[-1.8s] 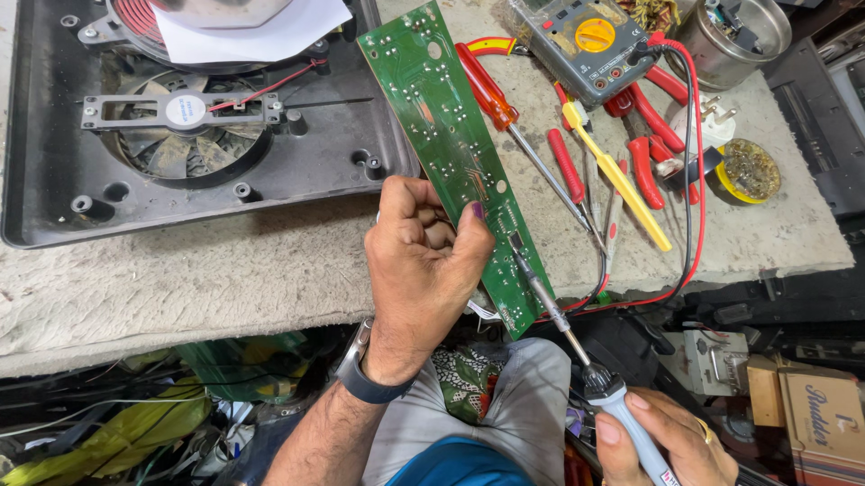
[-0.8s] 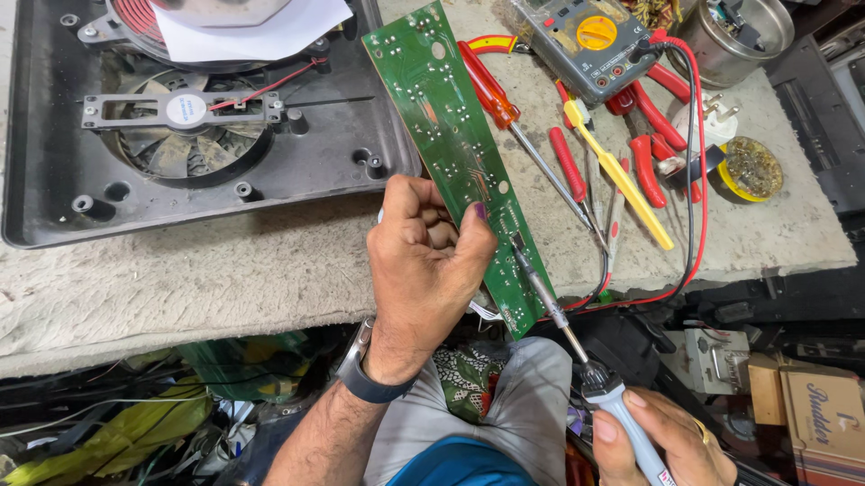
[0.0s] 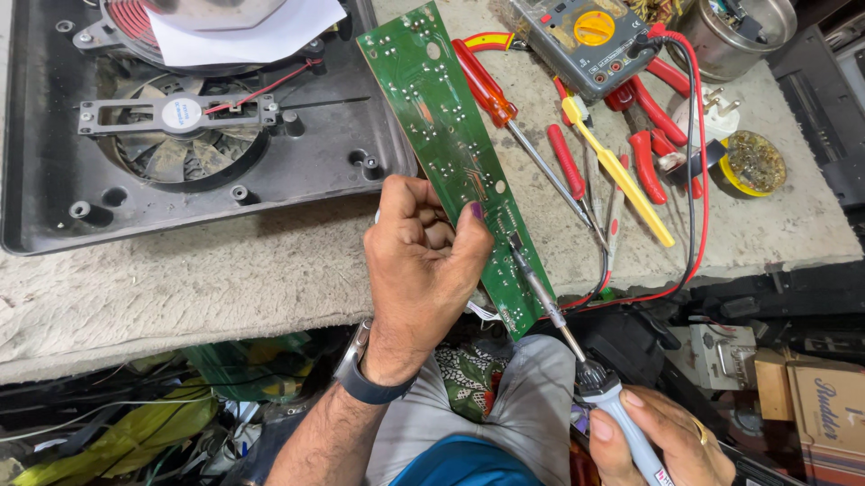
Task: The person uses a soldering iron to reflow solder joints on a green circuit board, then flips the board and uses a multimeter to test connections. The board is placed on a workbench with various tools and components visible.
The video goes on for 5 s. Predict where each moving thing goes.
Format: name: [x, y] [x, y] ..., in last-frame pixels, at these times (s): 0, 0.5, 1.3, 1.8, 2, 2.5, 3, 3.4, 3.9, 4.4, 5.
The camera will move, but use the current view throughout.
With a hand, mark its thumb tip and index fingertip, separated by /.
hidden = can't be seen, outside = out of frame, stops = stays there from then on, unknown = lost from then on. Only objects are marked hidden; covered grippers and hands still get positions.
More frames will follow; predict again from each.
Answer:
green and brown circuit board: [456, 169] [449, 165] [454, 167] [456, 167] [455, 168] [460, 165] [460, 196] [455, 193] [457, 189] stops
soldering iron with pale blue handle: [592, 377] [593, 380] [593, 373] [590, 368] [592, 370] [652, 412] [727, 386] [713, 388] [628, 404] [601, 383] [595, 380]
white ribbon cable: [480, 311] [478, 307] [481, 307] [482, 309] [481, 308] [482, 308] [369, 219] [363, 229] [370, 225] stops
right hand: [599, 402]/[635, 391] [606, 412]/[638, 397] [598, 407]/[632, 391] [593, 405]/[628, 388] [596, 405]/[632, 390] [665, 448]/[691, 429] [759, 429]/[741, 422] [748, 428]/[734, 425] [657, 446]/[667, 419] [639, 434]/[649, 410] [632, 434]/[639, 405]

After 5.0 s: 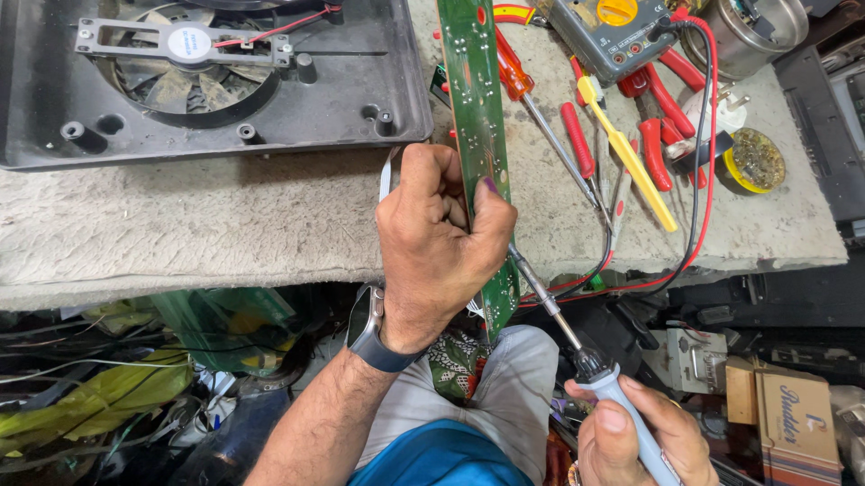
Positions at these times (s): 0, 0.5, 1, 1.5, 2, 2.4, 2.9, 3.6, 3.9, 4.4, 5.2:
green and brown circuit board: [482, 149] [480, 149] [481, 152] [480, 150] [486, 149] [498, 145] [512, 140] [506, 149] [513, 161] [529, 153] [318, 240]
soldering iron with pale blue handle: [589, 364] [585, 372] [585, 378] [583, 380] [614, 399] [712, 404] [802, 435] [750, 323] [716, 293] stops
white ribbon cable: [385, 177] [388, 175] [390, 177] [390, 174] [395, 173] [478, 282] [483, 280] [477, 279] [385, 197] [383, 200] [557, 116]
left hand: [489, 179]/[462, 174] [490, 176]/[463, 175] [488, 178]/[463, 179] [488, 174]/[464, 175] [494, 173]/[467, 169] [488, 167]/[473, 159] [501, 167]/[486, 150] [492, 177]/[482, 159] [492, 168]/[481, 155] [492, 172]/[500, 159] [303, 225]/[299, 172]
right hand: [623, 419]/[630, 392] [613, 423]/[619, 384] [607, 423]/[604, 389] [610, 425]/[624, 400] [639, 428]/[638, 399] [753, 456]/[736, 444] [828, 467]/[788, 463] [773, 328]/[759, 333] [697, 310]/[678, 308] [558, 330]/[542, 327] [558, 108]/[591, 63]

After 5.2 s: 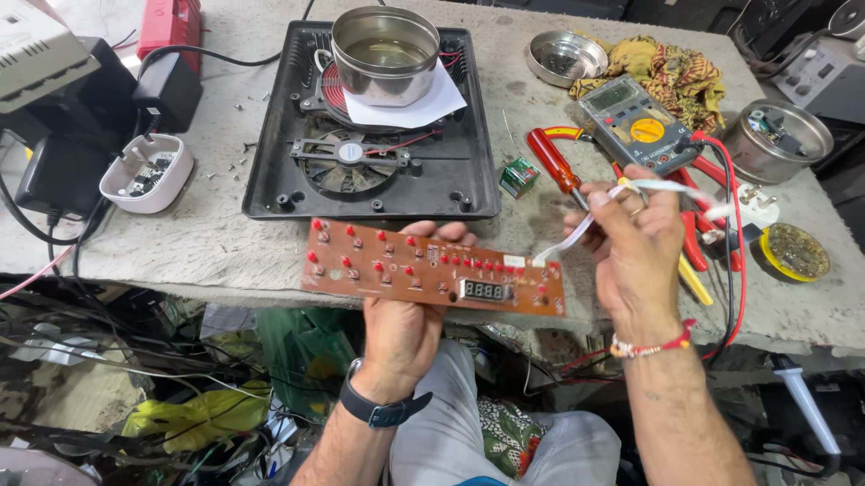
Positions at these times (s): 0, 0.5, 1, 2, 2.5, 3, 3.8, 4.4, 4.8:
green and brown circuit board: [432, 269] [451, 259] [449, 250] [380, 199] [381, 194] [385, 181] [385, 183] [388, 179] [387, 190]
white ribbon cable: [601, 205] [554, 186] [557, 167] [466, 138] [471, 140] [473, 138] [472, 137] [478, 135] [486, 134]
left hand: [427, 256]/[426, 227] [357, 272]/[344, 243] [392, 299]/[371, 224] [315, 219]/[246, 141] [310, 215]/[247, 130] [317, 210]/[252, 122] [318, 214]/[253, 124] [320, 210]/[252, 117] [311, 220]/[253, 135]
right hand: [601, 200]/[626, 173] [558, 141]/[559, 109] [532, 114]/[527, 89] [468, 74]/[467, 70] [469, 79]/[471, 77] [460, 86]/[460, 82] [460, 85]/[462, 83] [464, 84]/[466, 85] [463, 86]/[468, 78]

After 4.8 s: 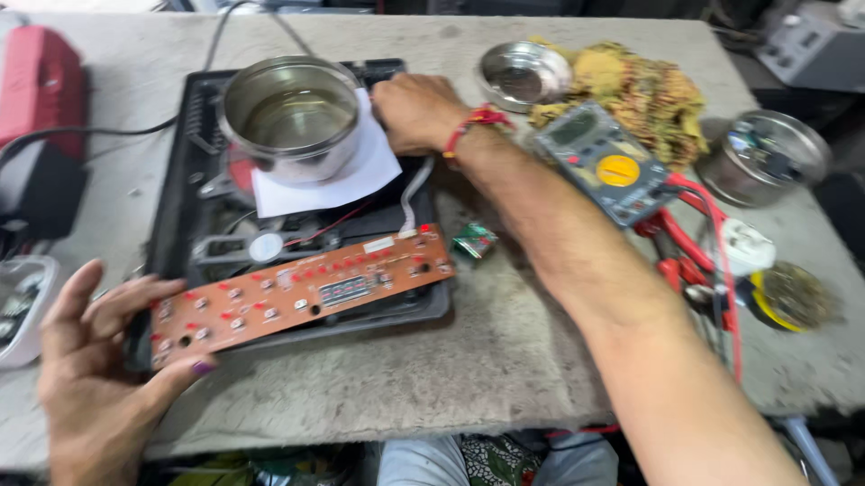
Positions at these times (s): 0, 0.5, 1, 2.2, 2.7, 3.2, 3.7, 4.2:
green and brown circuit board: [304, 294] [288, 294] [298, 296] [282, 305] [278, 306] [277, 307] [276, 305] [273, 327]
red-handled tweezers: [601, 304] [601, 304] [601, 304] [357, 108] [356, 108] [355, 110] [388, 54] [630, 188]
white ribbon cable: [418, 180] [409, 163] stops
left hand: [208, 369]/[99, 287] [225, 365]/[196, 313] [214, 359]/[173, 306] [202, 374]/[78, 289] [201, 376]/[71, 290] [195, 380]/[65, 291] [181, 374]/[58, 292] [209, 340]/[155, 298]
right hand: [376, 136]/[379, 124] [501, 135]/[503, 103] [633, 281]/[639, 268] [357, 83]/[347, 56] [359, 85]/[347, 60] [354, 85]/[351, 64] [437, 13]/[446, 3] [668, 174]/[667, 162]

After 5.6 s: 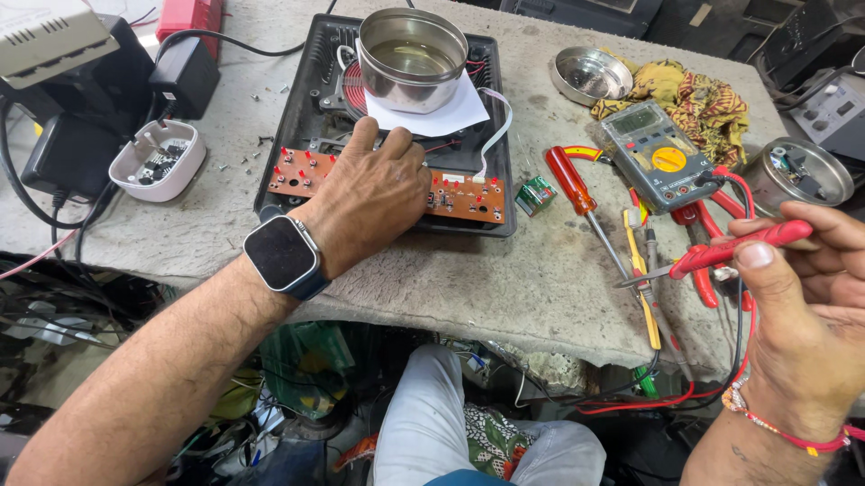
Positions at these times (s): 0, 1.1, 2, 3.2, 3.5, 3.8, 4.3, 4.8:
red-handled tweezers: [710, 255] [523, 164] [544, 142] [539, 145] [540, 144] [539, 146] [540, 145] [548, 167]
left hand: [405, 190]/[396, 187] [420, 216]/[401, 193] [407, 218]/[346, 175] [423, 246]/[371, 196] [422, 245]/[372, 194] [422, 245]/[372, 194] [422, 247]/[375, 192] [425, 252]/[377, 182]
right hand: [745, 252]/[787, 227] [506, 190]/[488, 179] [539, 169]/[523, 150] [534, 170]/[529, 160] [537, 167]/[532, 158] [535, 169]/[529, 157] [535, 166]/[533, 158] [515, 195]/[502, 170]

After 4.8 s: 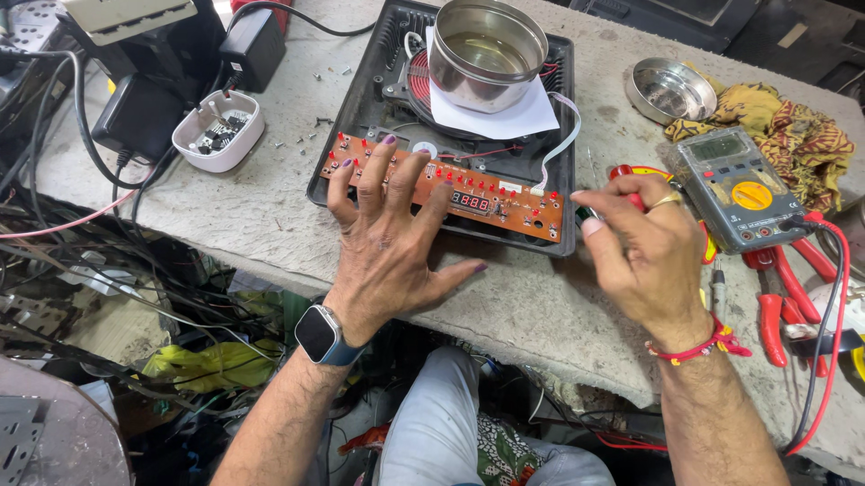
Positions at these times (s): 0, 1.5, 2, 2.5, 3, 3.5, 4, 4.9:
red-handled tweezers: [634, 201] [545, 203] [549, 205] [588, 205] [605, 210] [634, 192] [599, 199] [588, 199]
left hand: [483, 270]/[445, 191] [481, 275]/[450, 204] [480, 271]/[438, 193] [482, 269]/[434, 205] [485, 263]/[436, 206] [485, 264]/[441, 198] [484, 264]/[439, 199] [482, 262]/[432, 191]
right hand: [591, 225]/[581, 196] [491, 269]/[508, 213] [492, 261]/[508, 210] [512, 250]/[539, 207] [529, 251]/[557, 211] [547, 243]/[587, 199] [519, 279]/[553, 203] [516, 275]/[551, 209]

